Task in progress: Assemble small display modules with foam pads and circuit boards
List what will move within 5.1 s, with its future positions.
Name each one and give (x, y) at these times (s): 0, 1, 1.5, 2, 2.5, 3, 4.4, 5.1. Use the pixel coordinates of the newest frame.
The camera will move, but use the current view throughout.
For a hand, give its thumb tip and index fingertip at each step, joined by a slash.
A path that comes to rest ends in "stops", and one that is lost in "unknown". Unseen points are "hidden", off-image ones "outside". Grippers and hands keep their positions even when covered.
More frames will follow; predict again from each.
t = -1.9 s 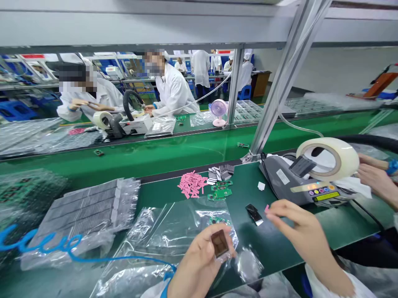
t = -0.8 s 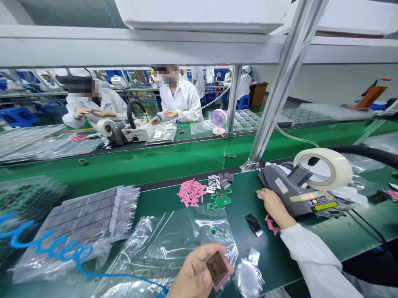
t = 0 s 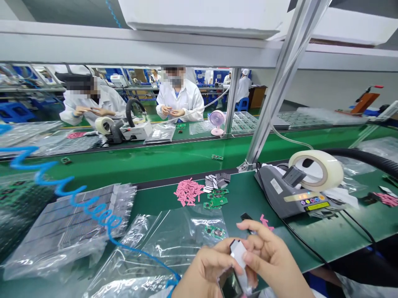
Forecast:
small display module in clear frame: (229, 281) (220, 281) (219, 283) (219, 285) (224, 266) (205, 258) (208, 253) (235, 252)
pink foam strip: hidden hidden hidden outside (219, 273) (215, 254) (209, 244) (237, 241)
white rectangular backing pad: (239, 258) hidden hidden (242, 253) (227, 262) (204, 255) hidden hidden
left hand: outside/(243, 277) outside/(231, 274) unknown

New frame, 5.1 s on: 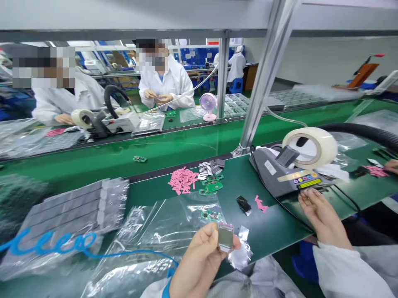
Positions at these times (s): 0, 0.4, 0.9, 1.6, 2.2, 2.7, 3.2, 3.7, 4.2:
small display module in clear frame: (226, 238) (228, 234) (223, 231) (224, 228) (224, 261) (214, 266) (215, 274) (178, 239) (191, 236)
pink foam strip: (227, 227) (228, 223) (221, 218) (222, 218) hidden hidden hidden hidden hidden
white rectangular backing pad: hidden hidden hidden hidden hidden (214, 262) (214, 270) (178, 239) (191, 235)
small green circuit board: (211, 215) (211, 215) (211, 215) (211, 215) (211, 215) (211, 215) (211, 215) (212, 218) (220, 216)
left hand: (221, 228)/(226, 242) (222, 226)/(227, 236) (217, 225)/(219, 232) (218, 226)/(216, 242) (224, 262)/(213, 277) (209, 267)/(209, 267) (214, 275)/(206, 288) (184, 242)/(181, 224) (196, 242)/(192, 223)
right hand: (306, 189)/(305, 187) (286, 220)/(282, 214) (232, 239)/(235, 242) (227, 228)/(230, 220) (219, 266)/(222, 264) (215, 266)/(216, 270) (216, 278)/(228, 282) (211, 218)/(215, 213) (223, 221)/(224, 219)

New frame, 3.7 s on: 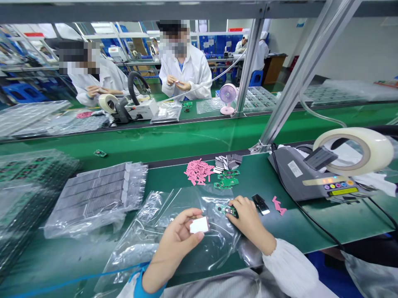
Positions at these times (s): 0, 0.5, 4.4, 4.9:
small display module in clear frame: (199, 226) (212, 225) hidden hidden
white rectangular backing pad: (199, 225) (212, 224) hidden hidden
small green circuit board: (227, 210) (239, 210) hidden hidden
large clear plastic bag: (187, 228) (187, 228) (187, 228) (185, 236)
left hand: (206, 230)/(201, 212) (218, 231)/(213, 213) (155, 224)/(152, 224) (147, 223)/(145, 218)
right hand: (226, 210)/(230, 206) (242, 215)/(242, 213) unknown

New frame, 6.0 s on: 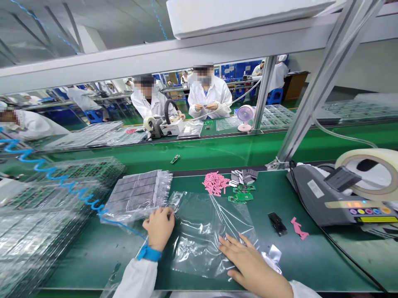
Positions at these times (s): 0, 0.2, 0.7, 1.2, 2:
large clear plastic bag: (208, 232) (199, 233) (204, 241) (203, 225) (203, 225)
clear plastic display frame: hidden hidden (199, 222) (252, 239) (262, 238)
left hand: (175, 210)/(173, 211) (166, 207)/(164, 211) (191, 224)/(190, 229) (255, 254)/(254, 227) (262, 244)/(264, 225)
right hand: (234, 275)/(216, 248) (232, 272)/(215, 248) (233, 245)/(220, 240) (265, 250)/(262, 257) (266, 210)/(271, 209)

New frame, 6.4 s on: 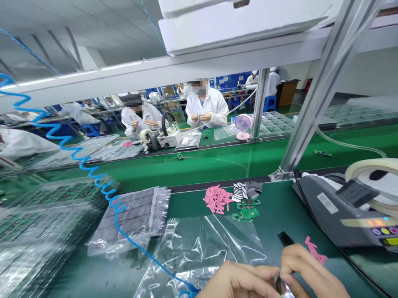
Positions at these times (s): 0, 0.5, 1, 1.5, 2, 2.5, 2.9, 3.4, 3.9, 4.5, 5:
clear plastic display frame: hidden (269, 289) (259, 266) (278, 290) outside outside outside outside outside (265, 288) outside
dark glass display panel: (275, 270) (270, 262) (271, 256) (287, 273) (291, 297) (298, 297) outside (298, 291) (297, 292) (277, 261) (293, 284)

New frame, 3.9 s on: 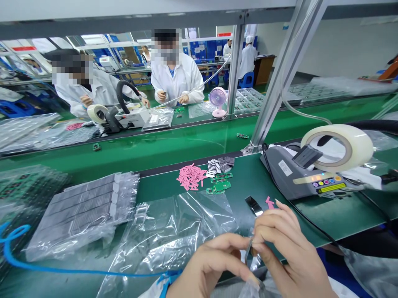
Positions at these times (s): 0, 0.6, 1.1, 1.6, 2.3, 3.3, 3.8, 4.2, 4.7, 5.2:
clear plastic display frame: (250, 292) (219, 257) (221, 272) (227, 257) (226, 249) (225, 249) (238, 238) (244, 252) (238, 252) (239, 255)
dark glass display panel: (249, 251) (233, 229) (244, 248) (260, 255) (227, 247) (225, 245) (238, 237) (244, 250) (238, 248) (238, 252)
pink foam strip: hidden hidden hidden hidden hidden (269, 202) (272, 205) (248, 263) (242, 260) (244, 269)
left hand: outside/(260, 293) (212, 266)/(228, 247) (215, 273)/(236, 258) (229, 280)/(234, 244) (226, 252)/(220, 244) (215, 246)/(234, 232) (236, 237)/(248, 230) (239, 246)/(251, 242) (237, 243)/(248, 237) (234, 260)/(249, 231)
right hand: (257, 241)/(259, 254) (273, 263)/(274, 274) (263, 257)/(259, 231) (260, 266)/(264, 248) (235, 257)/(243, 250) (265, 198)/(265, 197) (274, 204)/(272, 210) (258, 253)/(243, 253) (252, 253)/(239, 255) (262, 256)/(246, 245)

